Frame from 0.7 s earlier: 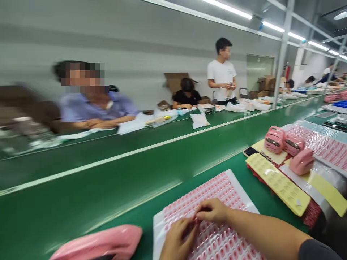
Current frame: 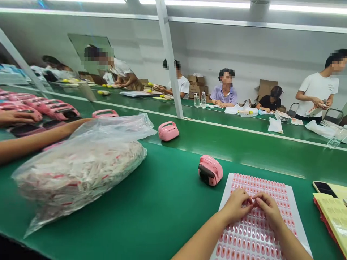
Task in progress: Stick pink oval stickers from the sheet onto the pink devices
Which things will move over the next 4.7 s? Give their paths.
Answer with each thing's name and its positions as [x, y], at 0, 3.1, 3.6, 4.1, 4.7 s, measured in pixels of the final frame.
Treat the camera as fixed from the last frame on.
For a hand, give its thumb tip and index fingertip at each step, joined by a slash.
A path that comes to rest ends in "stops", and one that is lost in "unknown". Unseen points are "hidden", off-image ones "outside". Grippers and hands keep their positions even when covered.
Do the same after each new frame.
pink handled device with cartoon print: [169, 131] hidden hidden [246, 207] [255, 246]
right hand: [256, 198]/[252, 200] outside/[303, 230] outside outside [264, 247]/[267, 252]

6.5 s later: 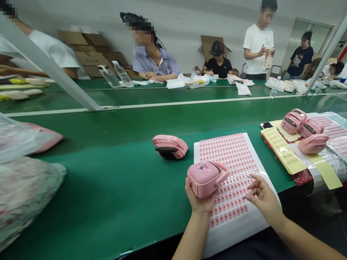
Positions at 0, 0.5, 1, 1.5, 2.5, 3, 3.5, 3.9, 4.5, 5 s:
pink handled device with cartoon print: [207, 178] [211, 181] [212, 182] [213, 182] [212, 183] [212, 183] [213, 184] [211, 184] [210, 188] [203, 190]
left hand: [191, 175]/[200, 167] [193, 181]/[206, 171] [197, 181]/[208, 168] [201, 182]/[211, 168] [203, 182]/[212, 170] [202, 182]/[210, 169] [201, 183]/[212, 168] [203, 184]/[214, 170] [197, 187]/[205, 173] [183, 193]/[187, 179]
right hand: [246, 194]/[248, 176] [226, 176]/[235, 162] [227, 178]/[234, 163] [224, 178]/[233, 158] [225, 178]/[231, 160] [225, 177]/[231, 159] [228, 176]/[230, 164] [227, 185]/[226, 176] [231, 175]/[236, 155] [249, 210]/[243, 198]

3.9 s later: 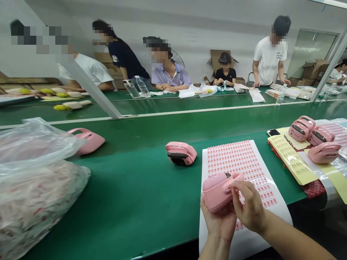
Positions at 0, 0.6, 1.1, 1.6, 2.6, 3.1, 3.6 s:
pink handled device with cartoon print: [220, 191] [219, 196] [212, 197] [231, 209] [231, 220] [232, 217] [232, 212]
pink oval sticker: hidden hidden hidden [244, 195] [236, 207] [232, 212] [235, 203]
left hand: [212, 191]/[223, 177] [207, 193]/[214, 179] [193, 199]/[197, 185] [233, 230]/[217, 191] [232, 237]/[229, 202] [233, 239]/[226, 200] [231, 230]/[225, 195]
right hand: [236, 192]/[236, 184] [240, 182]/[244, 162] [258, 221]/[251, 207] [246, 198]/[244, 171] [238, 207]/[225, 186] [244, 185]/[237, 165] [246, 205]/[243, 187]

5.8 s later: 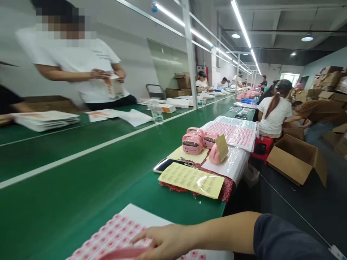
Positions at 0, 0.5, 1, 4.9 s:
pink handled device with cartoon print: hidden [91, 219] hidden [67, 197]

